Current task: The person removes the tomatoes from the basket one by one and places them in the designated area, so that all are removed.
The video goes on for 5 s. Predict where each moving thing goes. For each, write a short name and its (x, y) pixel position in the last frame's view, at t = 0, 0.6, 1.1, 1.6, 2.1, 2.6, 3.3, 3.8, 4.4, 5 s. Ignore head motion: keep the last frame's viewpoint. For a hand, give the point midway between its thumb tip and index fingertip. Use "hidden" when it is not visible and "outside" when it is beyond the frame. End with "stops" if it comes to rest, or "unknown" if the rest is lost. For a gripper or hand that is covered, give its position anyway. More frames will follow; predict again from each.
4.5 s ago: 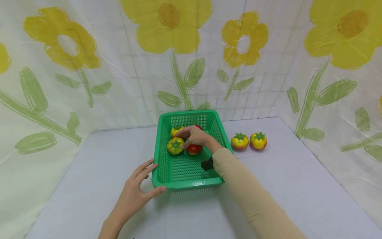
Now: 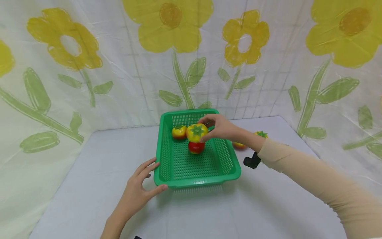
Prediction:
yellow-red tomato with green stem: (197, 133) (204, 139) (208, 141) (209, 149) (215, 149) (224, 150) (250, 145) (263, 143) (281, 141) (287, 137)
right hand: (196, 133) (204, 139) (207, 141) (209, 148) (215, 149) (224, 149) (250, 146) (263, 143) (281, 141) (287, 136)

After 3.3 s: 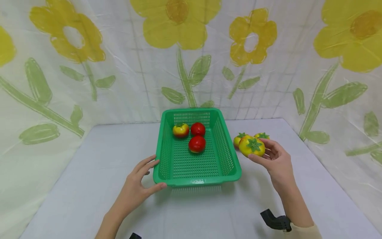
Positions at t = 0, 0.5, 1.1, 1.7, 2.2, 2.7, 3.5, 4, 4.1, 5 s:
yellow-red tomato with green stem: (252, 147) (265, 145) (283, 144) (289, 141) (289, 143) (284, 141) (280, 140) (280, 140) stops
right hand: (252, 147) (265, 145) (284, 144) (289, 140) (290, 141) (284, 138) (280, 139) (279, 139) (279, 138) (282, 135)

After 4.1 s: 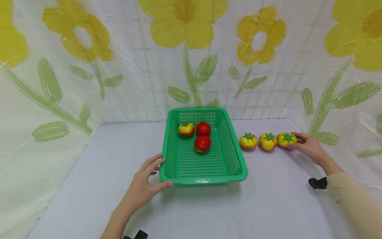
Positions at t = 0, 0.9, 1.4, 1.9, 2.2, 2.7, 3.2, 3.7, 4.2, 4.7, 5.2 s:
right hand: (286, 139) (289, 135) (292, 133) (289, 132) (286, 132) (271, 131) (245, 128) (220, 121) (195, 115) (189, 114) (186, 121)

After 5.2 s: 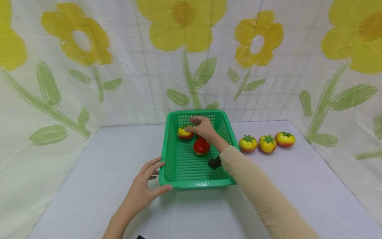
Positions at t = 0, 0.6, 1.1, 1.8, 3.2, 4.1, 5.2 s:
yellow-red tomato with green stem: (186, 133) (183, 135) (183, 137) (184, 140) (184, 140) (183, 138) (196, 135)
right hand: (185, 124) (184, 130) (184, 134) (181, 139) (181, 139) (180, 137) (193, 134)

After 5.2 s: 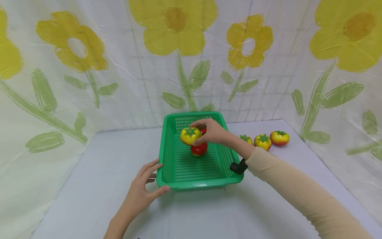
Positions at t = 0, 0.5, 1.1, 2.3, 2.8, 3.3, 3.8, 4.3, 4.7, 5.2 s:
yellow-red tomato with green stem: (191, 136) (201, 143) (211, 147) (250, 149) (259, 154) (259, 160) (255, 164) (253, 163) stops
right hand: (189, 136) (198, 142) (208, 147) (249, 148) (258, 153) (258, 158) (253, 162) stops

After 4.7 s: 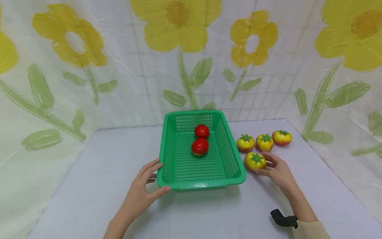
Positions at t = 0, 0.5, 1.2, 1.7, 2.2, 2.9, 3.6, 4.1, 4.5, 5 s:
right hand: (256, 161) (255, 161) (256, 160) (258, 159) (257, 159) (259, 158) (262, 157) (264, 151) (245, 140) (210, 125)

